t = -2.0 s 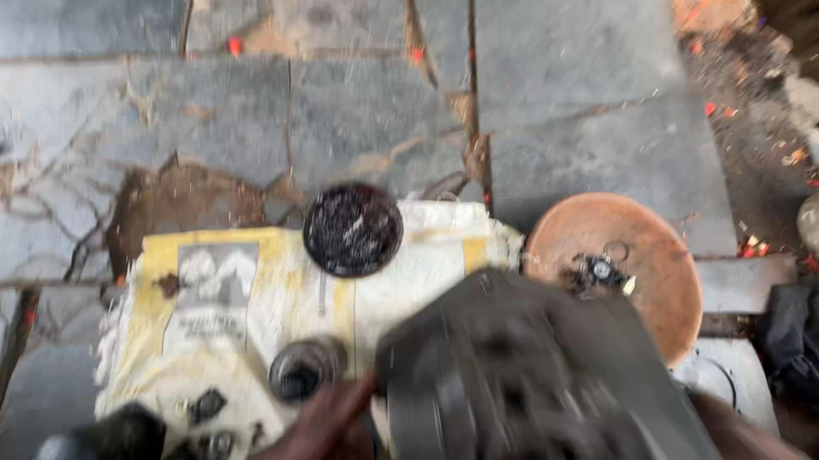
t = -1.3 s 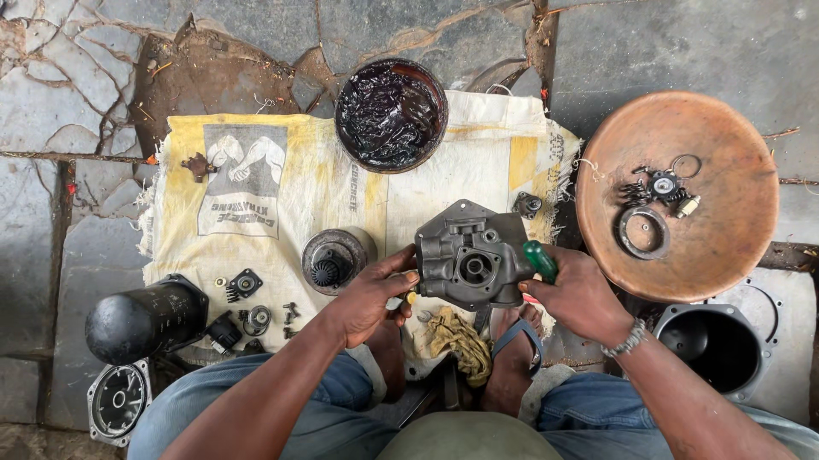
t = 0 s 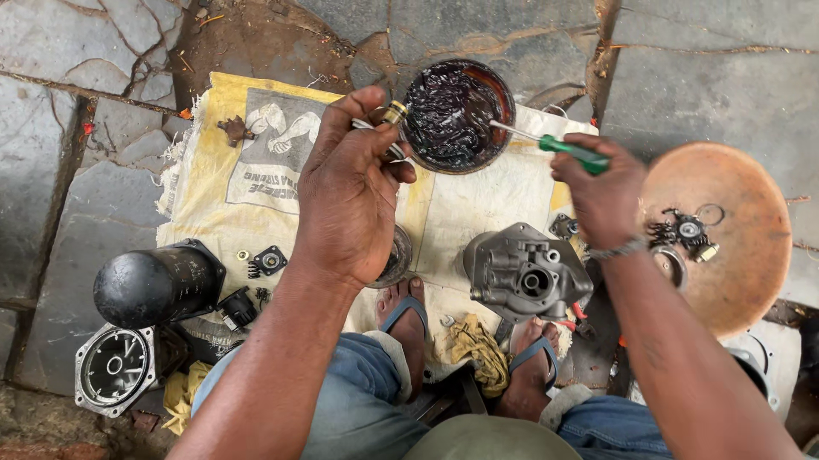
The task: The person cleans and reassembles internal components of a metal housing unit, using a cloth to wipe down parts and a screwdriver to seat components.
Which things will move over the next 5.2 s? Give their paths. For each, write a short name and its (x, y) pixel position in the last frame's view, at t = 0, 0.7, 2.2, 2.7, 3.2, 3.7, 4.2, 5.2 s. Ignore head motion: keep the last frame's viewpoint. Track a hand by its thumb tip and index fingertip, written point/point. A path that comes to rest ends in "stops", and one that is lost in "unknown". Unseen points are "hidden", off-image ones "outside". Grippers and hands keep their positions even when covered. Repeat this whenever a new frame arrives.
green-handled screwdriver: (550, 143) (494, 135) (598, 302) (588, 307) (582, 299) (576, 299) (581, 296) (580, 291)
spring-loaded brass valve with metal flange: (385, 124) (341, 108) (479, 125) (496, 138) (498, 148) (502, 148) (503, 148) (511, 154)
left hand: (378, 130)/(377, 97) (333, 124)/(326, 89) (473, 129)/(470, 97) (484, 145)/(483, 111) (488, 152)/(488, 118) (493, 154)/(493, 118) (496, 155)/(496, 119) (507, 161)/(508, 127)
right hand: (558, 159)/(566, 141) (502, 147)/(507, 134) (605, 315)/(614, 300) (587, 323)/(591, 300) (587, 312)/(588, 293) (577, 317)/(582, 292) (575, 303)/(588, 299) (576, 302)/(584, 287)

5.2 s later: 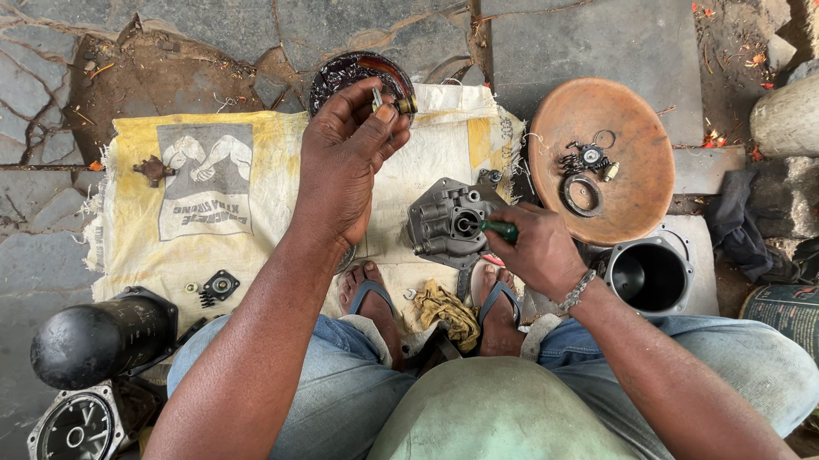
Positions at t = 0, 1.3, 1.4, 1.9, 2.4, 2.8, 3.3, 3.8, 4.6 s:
spring-loaded brass valve with metal flange: (389, 106) (404, 115) (404, 114) (406, 117) (409, 119) (412, 122) (413, 123) (415, 125) (417, 130)
left hand: (385, 110)/(380, 84) (399, 118)/(394, 91) (399, 119)/(394, 91) (401, 119)/(394, 91) (406, 121)/(398, 94) (410, 124)/(402, 96) (412, 127)/(403, 97) (414, 130)/(407, 100) (418, 132)/(410, 104)

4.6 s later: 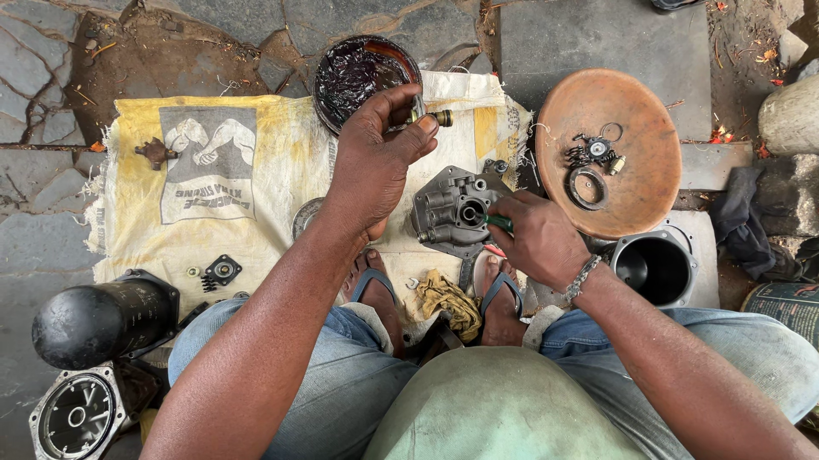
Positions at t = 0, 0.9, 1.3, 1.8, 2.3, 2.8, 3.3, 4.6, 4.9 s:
green-handled screwdriver: (493, 220) (492, 223) (494, 218) (492, 216) (493, 217) (493, 215) (497, 212) (511, 132) (460, 101)
spring-loaded brass valve with metal flange: (429, 119) (429, 119) (431, 120) (431, 121) (430, 122) (428, 130) (424, 133) (356, 68) (336, 53)
left hand: (429, 121)/(421, 92) (430, 122)/(421, 92) (432, 122)/(423, 92) (433, 123)/(422, 92) (433, 126)/(422, 95) (436, 140)/(423, 100) (431, 144)/(416, 107) (333, 71)/(334, 49) (320, 58)/(312, 30)
right hand: (493, 228)/(495, 213) (495, 229)/(495, 214) (496, 227)/(496, 214) (493, 227)/(494, 213) (495, 226)/(494, 213) (494, 223)/(495, 209) (496, 221)/(498, 207) (530, 142)/(528, 129) (472, 107)/(471, 96)

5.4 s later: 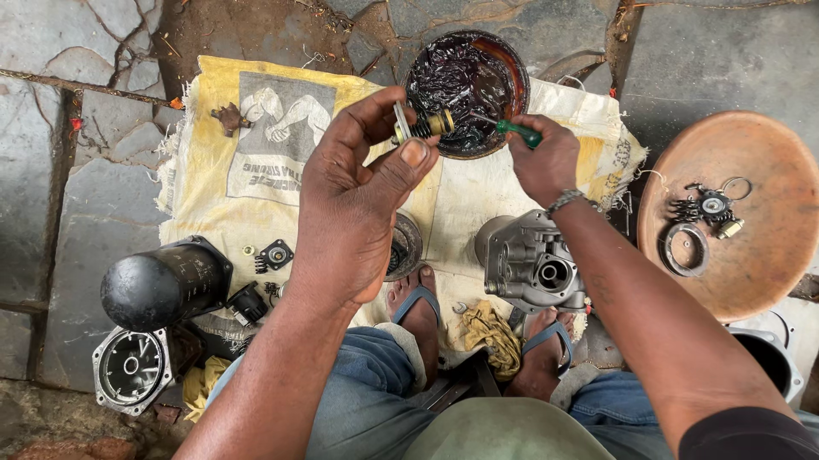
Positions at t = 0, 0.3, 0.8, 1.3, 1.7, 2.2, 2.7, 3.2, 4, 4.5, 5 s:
green-handled screwdriver: (507, 126) (498, 123) (689, 214) (764, 450) outside (758, 423) (757, 441) outside (742, 447) outside outside
spring-loaded brass valve with metal flange: (422, 125) (417, 127) (508, 181) (643, 373) (654, 388) (669, 421) outside (645, 421) (667, 454) (642, 409) outside
left hand: (417, 148)/(401, 94) (411, 150)/(399, 98) (502, 213)/(498, 139) (629, 410)/(636, 333) (640, 423)/(645, 348) (645, 453)/(671, 382) outside/(688, 422) (648, 419)/(636, 397) outside/(660, 410) (634, 420)/(624, 377) outside
right hand: (510, 134)/(515, 123) (508, 132)/(512, 121) (724, 258)/(722, 224) outside outside (717, 448)/(725, 415) (681, 449)/(673, 394) outside/(677, 425) (674, 444)/(668, 412) (668, 446)/(675, 412) outside/(688, 431)

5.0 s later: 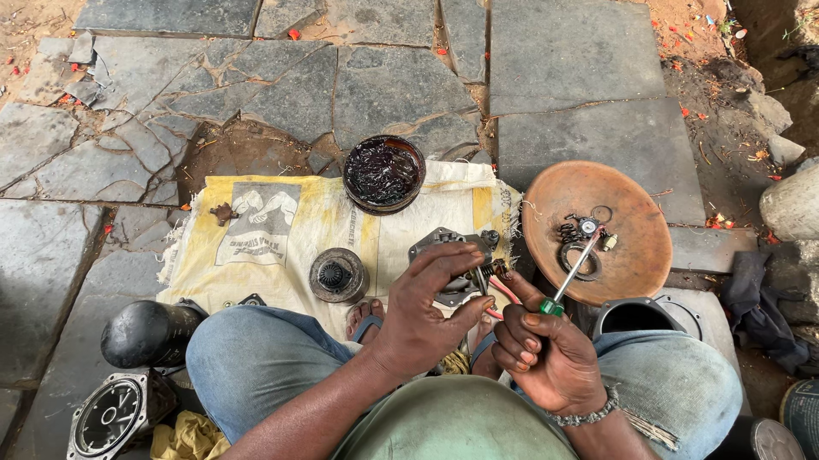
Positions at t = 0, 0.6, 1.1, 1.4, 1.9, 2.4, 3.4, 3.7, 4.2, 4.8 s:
green-handled screwdriver: (558, 294) (556, 283) (537, 298) (524, 323) (542, 297) (555, 289) (515, 320) (546, 296) (535, 294) (505, 314)
spring-loaded brass valve with metal flange: (486, 272) (491, 292) (485, 289) (480, 289) (483, 275) (489, 273) (477, 294) (481, 270) (486, 272) (474, 276)
left hand: (483, 305)/(477, 259) (489, 313)/(484, 271) (472, 284)/(474, 277) (466, 275)/(472, 284) (467, 273)/(471, 268) (483, 308)/(486, 275) (464, 283)/(469, 284) (460, 273)/(467, 261) (485, 303)/(475, 268) (480, 294)/(469, 252)
right hand: (531, 318)/(508, 282) (527, 306)/(505, 281) (512, 312)/(497, 279) (520, 321)/(498, 275) (505, 318)/(498, 266) (541, 314)/(494, 280) (511, 325)/(490, 277) (512, 316)/(501, 271) (515, 320)/(488, 283) (504, 323)/(488, 274)

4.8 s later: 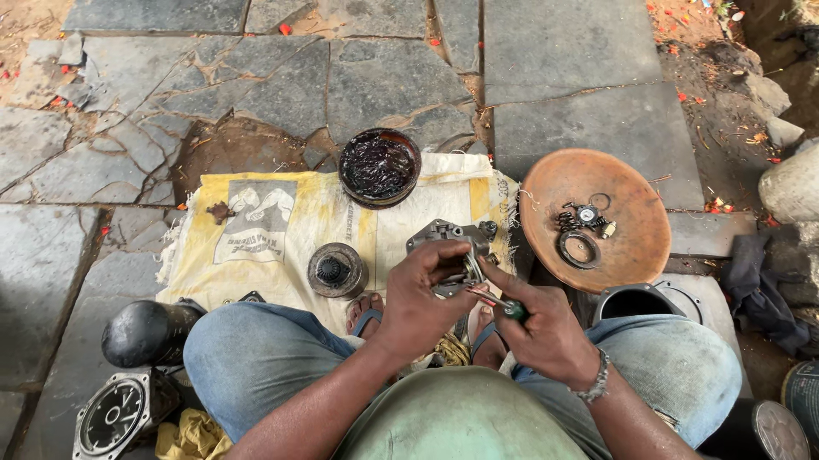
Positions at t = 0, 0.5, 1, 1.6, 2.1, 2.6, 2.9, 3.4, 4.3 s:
green-handled screwdriver: (505, 305) (530, 294) (500, 283) (518, 312) (536, 309) (539, 336) (519, 351) (537, 352) (555, 286)
spring-loaded brass valve with metal flange: (472, 268) (464, 250) (470, 258) (466, 254) (466, 264) (470, 268) (476, 268) (483, 275) (434, 256)
left hand: (479, 286)/(467, 245) (454, 265)/(449, 237) (448, 261)/(455, 249) (446, 261)/(451, 242) (448, 270)/(453, 250) (454, 278)/(455, 253) (469, 289)/(462, 251) (482, 305)/(473, 258) (442, 269)/(437, 240)
right hand: (504, 315)/(488, 266) (527, 292)/(509, 268) (500, 293)/(491, 265) (513, 298)/(497, 272) (532, 286)/(521, 254) (532, 292)/(518, 252) (506, 315)/(484, 273) (526, 308)/(499, 282) (535, 268)/(532, 227)

